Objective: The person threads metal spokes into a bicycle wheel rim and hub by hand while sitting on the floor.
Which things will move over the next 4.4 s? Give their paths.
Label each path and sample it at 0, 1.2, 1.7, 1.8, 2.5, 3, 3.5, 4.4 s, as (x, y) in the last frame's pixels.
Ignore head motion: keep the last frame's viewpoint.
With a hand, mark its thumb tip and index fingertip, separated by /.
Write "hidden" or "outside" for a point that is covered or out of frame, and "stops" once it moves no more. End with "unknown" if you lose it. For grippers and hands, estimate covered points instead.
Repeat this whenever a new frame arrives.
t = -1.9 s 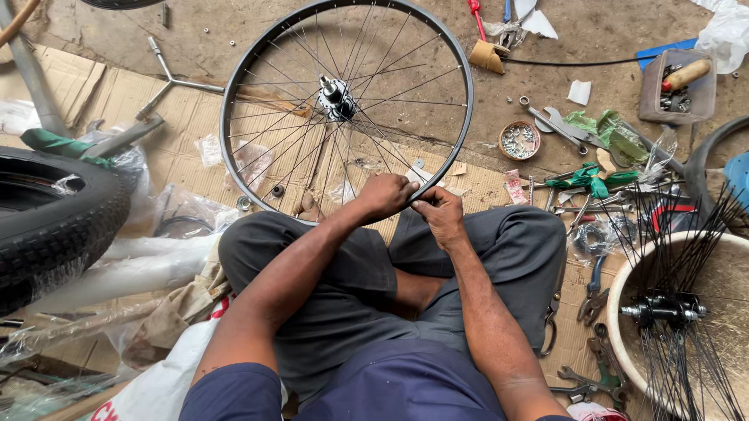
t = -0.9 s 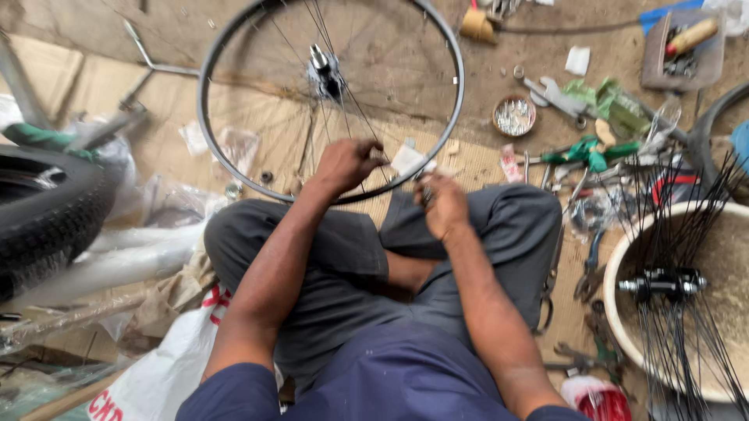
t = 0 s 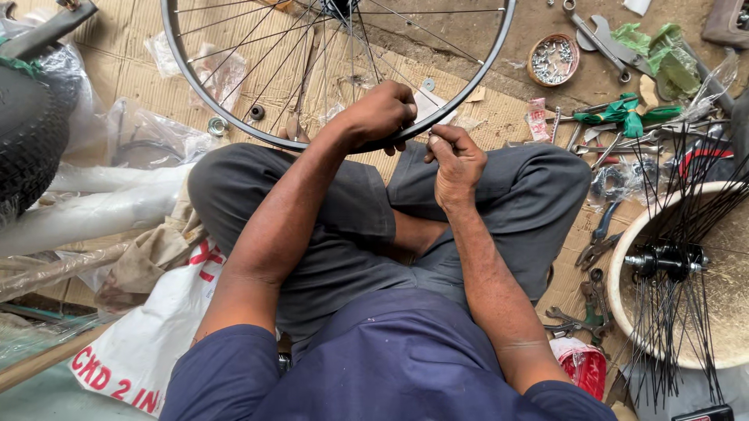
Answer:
spoked bicycle wheel with dark rim and hub: (339, 14) outside outside outside outside outside outside outside
left hand: (415, 109)/(414, 120) (423, 119)/(415, 132) (421, 119)/(407, 130) (418, 121)/(410, 129) (415, 116)/(400, 124) (416, 117)/(406, 121) (412, 113)/(402, 121) (358, 67)/(343, 61)
right hand: (433, 138)/(434, 130) (417, 137)/(428, 136) (414, 137)/(422, 135) (414, 138)/(422, 136) (413, 133)/(419, 132) (415, 134)/(421, 132) (416, 131)/(421, 130) (418, 28)/(424, 17)

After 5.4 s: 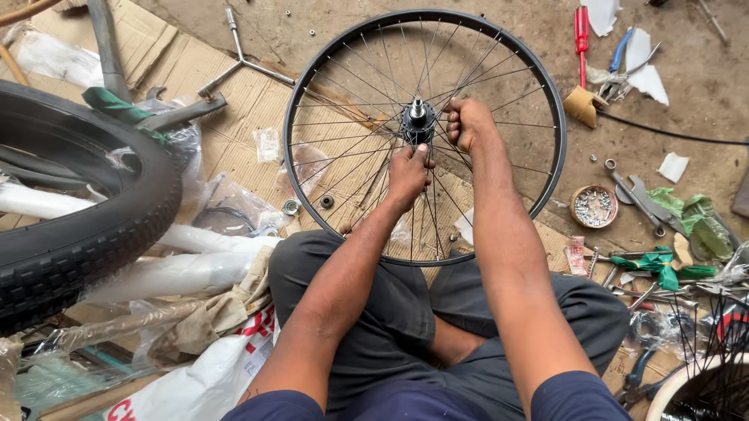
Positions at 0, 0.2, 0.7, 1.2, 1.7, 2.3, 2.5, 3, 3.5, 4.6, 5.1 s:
spoked bicycle wheel with dark rim and hub: (423, 133) (420, 131) (415, 133) (413, 134) (416, 120) (408, 135) (412, 133) stops
left hand: (422, 147)/(428, 157) (419, 142)/(428, 154) (433, 149)/(434, 149) (424, 168)/(427, 172) (403, 225)/(403, 219) (457, 227)/(449, 230) (464, 227)/(455, 228) (468, 225)/(459, 229) (466, 223)/(456, 227) (468, 233)/(460, 231) (467, 232)/(463, 233)
right hand: (452, 102)/(449, 108) (464, 92)/(463, 100) (480, 194)/(475, 190) (410, 254)/(419, 226) (491, 253)/(485, 248) (480, 243)/(485, 237) (482, 244)/(485, 239) (472, 239)/(478, 236) (458, 241)/(467, 242) (464, 243)/(473, 242) (469, 245)/(476, 241)

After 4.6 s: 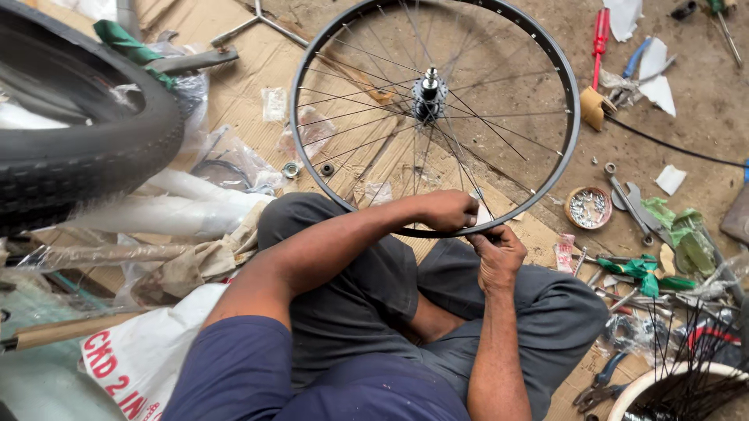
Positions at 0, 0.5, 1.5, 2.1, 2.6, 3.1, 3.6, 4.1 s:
spoked bicycle wheel with dark rim and hub: (433, 109) (435, 110) (437, 103) (449, 104) (441, 109) (436, 103) (433, 101) (440, 100)
left hand: (478, 222)/(469, 221) (477, 221)/(472, 223) (473, 218)/(456, 219) (438, 207)/(446, 195) (441, 214)/(440, 215) (468, 215)/(463, 213) (473, 212)/(465, 207) (479, 208)/(470, 217)
right hand: (472, 232)/(481, 231) (477, 235)/(484, 231) (472, 228)/(479, 229) (515, 228)/(514, 220) (511, 225)/(507, 224) (496, 230)/(497, 224) (468, 225)/(473, 222) (467, 223)/(474, 223)

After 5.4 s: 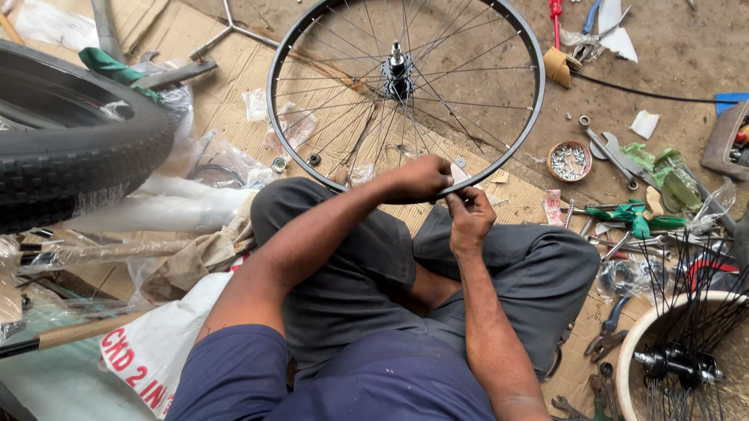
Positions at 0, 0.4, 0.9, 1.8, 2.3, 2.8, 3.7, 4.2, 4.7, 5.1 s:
spoked bicycle wheel with dark rim and hub: (404, 87) (405, 85) (405, 86) (407, 84) (404, 86) (407, 87) (416, 88) stops
left hand: (453, 180)/(446, 188) (451, 181)/(447, 188) (455, 182)/(445, 186) (453, 179)/(441, 186) (449, 184)/(439, 193) (408, 190)/(398, 185) (435, 112)/(422, 109) (431, 71)/(433, 84) (415, 118)/(422, 115) (431, 155)/(431, 160)
right hand: (451, 194)/(458, 192) (450, 194)/(457, 193) (447, 195)/(453, 194) (447, 197)/(451, 194) (454, 197)/(457, 194) (502, 187)/(502, 179) (501, 182)/(500, 178) stops

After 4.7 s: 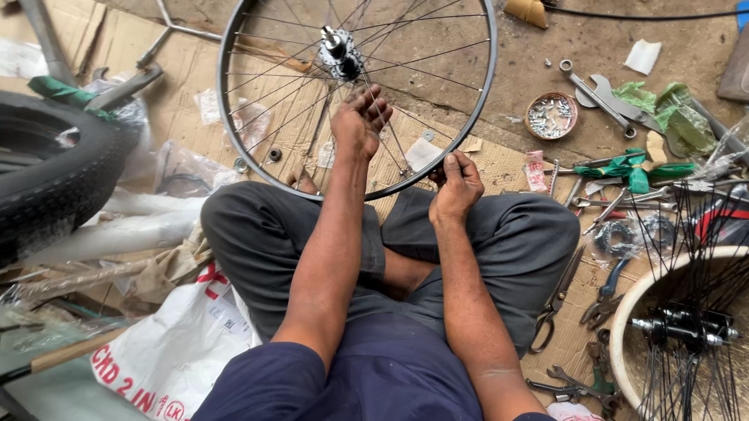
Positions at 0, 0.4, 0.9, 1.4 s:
spoked bicycle wheel with dark rim and hub: (352, 67) (345, 65) (338, 59) (327, 65)
left hand: (354, 94)/(363, 90) (378, 133)/(380, 138) (400, 161)/(394, 164) (401, 160)/(395, 161)
right hand: (452, 157)/(451, 152) (450, 156)/(449, 151) (430, 176)/(434, 174) (425, 183)/(431, 176)

